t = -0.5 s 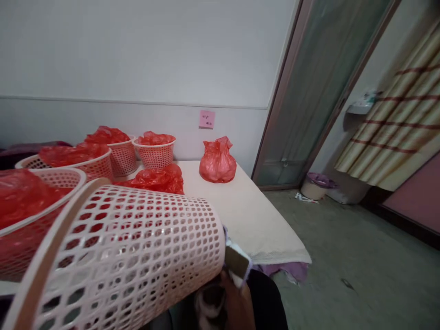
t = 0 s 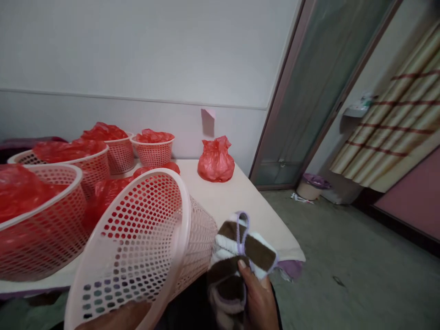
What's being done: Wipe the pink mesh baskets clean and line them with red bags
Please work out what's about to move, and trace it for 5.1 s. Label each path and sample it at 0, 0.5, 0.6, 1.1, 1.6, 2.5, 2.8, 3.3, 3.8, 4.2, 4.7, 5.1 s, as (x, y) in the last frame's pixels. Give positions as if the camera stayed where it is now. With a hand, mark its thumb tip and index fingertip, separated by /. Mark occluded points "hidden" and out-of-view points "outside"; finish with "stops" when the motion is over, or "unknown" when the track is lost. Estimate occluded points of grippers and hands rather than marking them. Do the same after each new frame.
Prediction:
empty pink mesh basket: hidden hidden (160, 229) (165, 181) (215, 170) (225, 178) stops
brown and white striped cloth: (237, 261) (260, 211) (249, 224) (218, 234) (193, 235) (194, 230) (190, 231) (188, 232) stops
loose red plastic bag: (104, 200) (104, 200) (104, 200) (104, 200) (104, 200) (104, 200) (104, 200) (104, 200) (104, 200) (104, 200) (109, 211) (110, 228)
right hand: (243, 258)/(242, 248) (255, 228)/(254, 222) (247, 230)/(244, 223) (217, 244)/(214, 240) (190, 252)/(190, 247) (182, 241)/(181, 237) (184, 245)/(180, 239) (186, 245)/(180, 241) (186, 244)/(178, 239) stops

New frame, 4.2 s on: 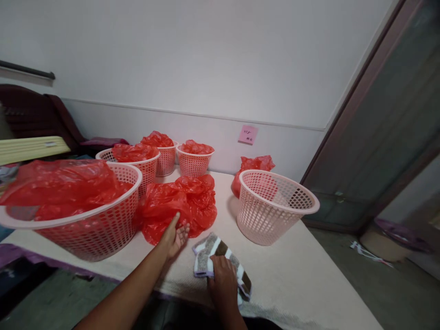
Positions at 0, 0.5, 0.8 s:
loose red plastic bag: (164, 211) (164, 226) (163, 245)
left hand: (180, 215)/(185, 224) (182, 248)/(177, 254) (188, 282)/(182, 287)

